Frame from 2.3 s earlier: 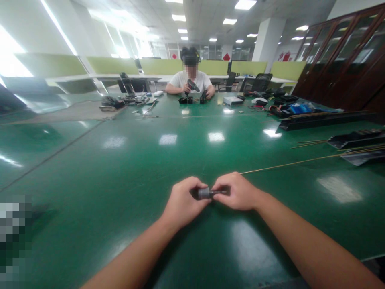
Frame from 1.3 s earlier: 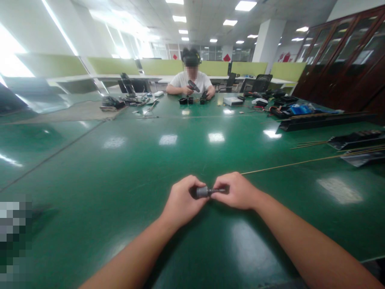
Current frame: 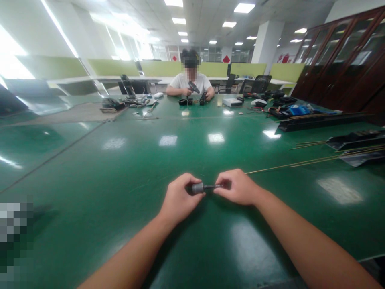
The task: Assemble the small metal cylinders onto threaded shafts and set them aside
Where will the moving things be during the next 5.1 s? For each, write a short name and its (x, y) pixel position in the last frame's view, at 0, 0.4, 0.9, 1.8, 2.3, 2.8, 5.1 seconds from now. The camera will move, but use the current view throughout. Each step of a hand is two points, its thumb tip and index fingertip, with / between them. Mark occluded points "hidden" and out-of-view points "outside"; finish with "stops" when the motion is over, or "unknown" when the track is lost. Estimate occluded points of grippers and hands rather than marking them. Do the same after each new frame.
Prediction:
metal cylinder with threaded shaft: (199, 189) (198, 188) (196, 185) (163, 181) hidden hidden hidden
left hand: (202, 192)/(200, 187) (201, 192)/(199, 186) (200, 190)/(197, 184) (173, 189)/(165, 180) unknown
right hand: (216, 192)/(218, 190) (219, 191)/(220, 189) (220, 192)/(223, 190) (221, 201)/(224, 199) (220, 201)/(223, 199) (219, 201)/(222, 199) (215, 199)/(219, 197)

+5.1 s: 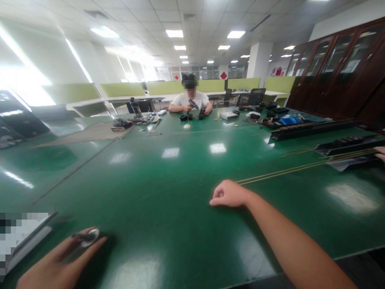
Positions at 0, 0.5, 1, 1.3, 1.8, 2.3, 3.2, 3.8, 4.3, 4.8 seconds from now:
metal cylinder with threaded shaft: hidden (199, 196) (198, 200) (199, 201) (200, 203) (202, 206) (200, 203) (197, 201) (195, 199) (193, 195)
right hand: (211, 206)/(215, 204) (213, 211)/(213, 204) (210, 217)/(210, 206) (210, 218)/(209, 205) (214, 209)/(209, 203) (214, 213)/(211, 209) (212, 209)/(212, 207) (214, 205)/(214, 203) (215, 203)/(215, 201) (218, 199)/(218, 197)

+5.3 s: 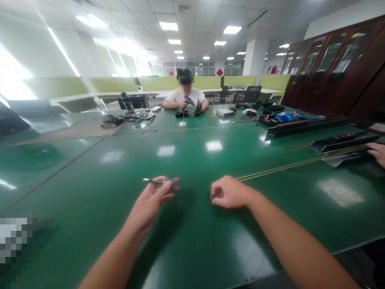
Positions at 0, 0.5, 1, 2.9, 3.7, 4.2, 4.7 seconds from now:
metal cylinder with threaded shaft: (165, 183) (119, 217) outside hidden (204, 195) stops
small dark metal sleeve nut: (212, 197) (210, 202) (208, 205) hidden hidden hidden hidden
right hand: (215, 202)/(214, 200) (213, 207)/(211, 205) (210, 211)/(209, 208) (212, 221)/(209, 215) (211, 211)/(214, 207) (208, 214)/(216, 210) (207, 215)/(215, 210)

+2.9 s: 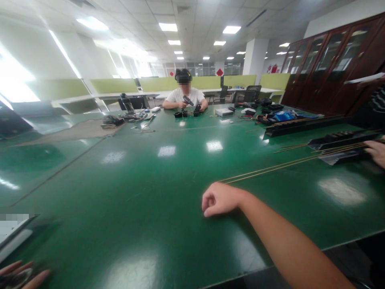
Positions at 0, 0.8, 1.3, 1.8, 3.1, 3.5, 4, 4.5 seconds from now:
metal cylinder with threaded shaft: hidden (198, 193) (197, 196) (198, 195) (189, 192) (185, 192) (188, 194) (191, 195)
right hand: (207, 219)/(204, 213) (206, 209)/(209, 205) (203, 212)/(211, 208) (202, 213)/(210, 208) (200, 206)/(201, 194) (198, 205)/(199, 192) (199, 202)/(198, 195) (201, 200)/(199, 196)

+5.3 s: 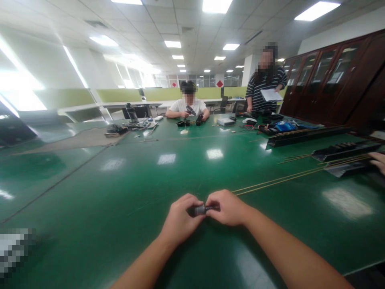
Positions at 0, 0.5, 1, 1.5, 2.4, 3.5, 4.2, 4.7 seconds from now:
small dark metal sleeve nut: (210, 208) (210, 208) (210, 209) (210, 208) (210, 207) (214, 205) stops
right hand: (208, 214)/(207, 211) (209, 214)/(207, 212) (209, 215)/(208, 213) (208, 214)/(209, 212) (210, 213)/(210, 211) (212, 209)/(213, 208) (214, 208)/(215, 206) (215, 208)/(215, 205)

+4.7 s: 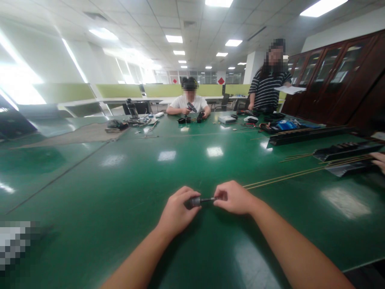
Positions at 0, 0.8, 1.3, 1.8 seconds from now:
metal cylinder with threaded shaft: (195, 201) (174, 184) (129, 216) outside
left hand: (198, 205)/(201, 198) (182, 185)/(171, 171) unknown
right hand: (215, 204)/(216, 202) (215, 206)/(215, 203) (214, 210)/(212, 206) (211, 216)/(210, 212)

